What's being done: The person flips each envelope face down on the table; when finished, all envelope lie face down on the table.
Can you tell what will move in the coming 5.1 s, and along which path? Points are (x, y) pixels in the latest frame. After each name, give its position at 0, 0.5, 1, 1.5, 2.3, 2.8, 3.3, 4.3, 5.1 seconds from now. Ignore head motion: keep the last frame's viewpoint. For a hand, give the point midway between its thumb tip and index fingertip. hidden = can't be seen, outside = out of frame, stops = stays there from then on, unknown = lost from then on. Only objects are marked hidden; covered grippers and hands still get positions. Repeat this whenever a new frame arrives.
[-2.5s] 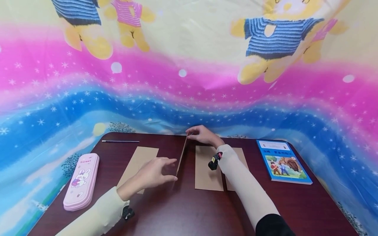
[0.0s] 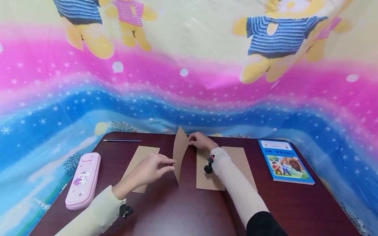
brown paper envelope: (180, 154) (179, 153) (178, 155) (178, 157) (180, 165) stops
left hand: (177, 166) (169, 168) (164, 170) (162, 180) (163, 187) (163, 187) (157, 177) (139, 178) (133, 184)
right hand: (189, 143) (192, 135) (193, 134) (192, 135) (191, 148) (174, 152) (158, 152) (162, 148) (163, 149)

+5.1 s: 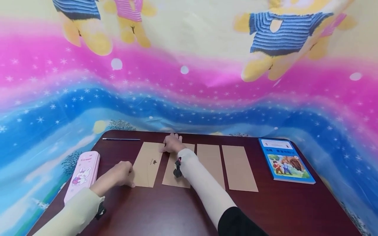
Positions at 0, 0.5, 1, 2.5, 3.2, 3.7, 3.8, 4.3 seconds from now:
left hand: (133, 183) (134, 182) (133, 184) (146, 177) (149, 168) stops
right hand: (163, 148) (164, 144) (162, 142) (159, 133) (159, 135) (160, 136) (160, 137) (161, 144)

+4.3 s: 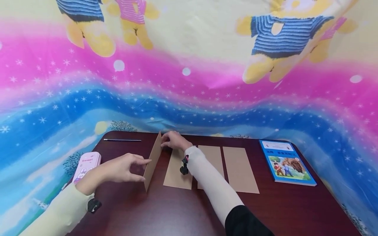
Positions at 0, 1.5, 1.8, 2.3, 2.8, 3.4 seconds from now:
brown paper envelope: (153, 161) (152, 152) (151, 154) (150, 159) (151, 162) hidden
left hand: (149, 171) (138, 165) (132, 175) (133, 180) (134, 183) unknown
right hand: (162, 145) (170, 134) (168, 134) (165, 140) (165, 145) unknown

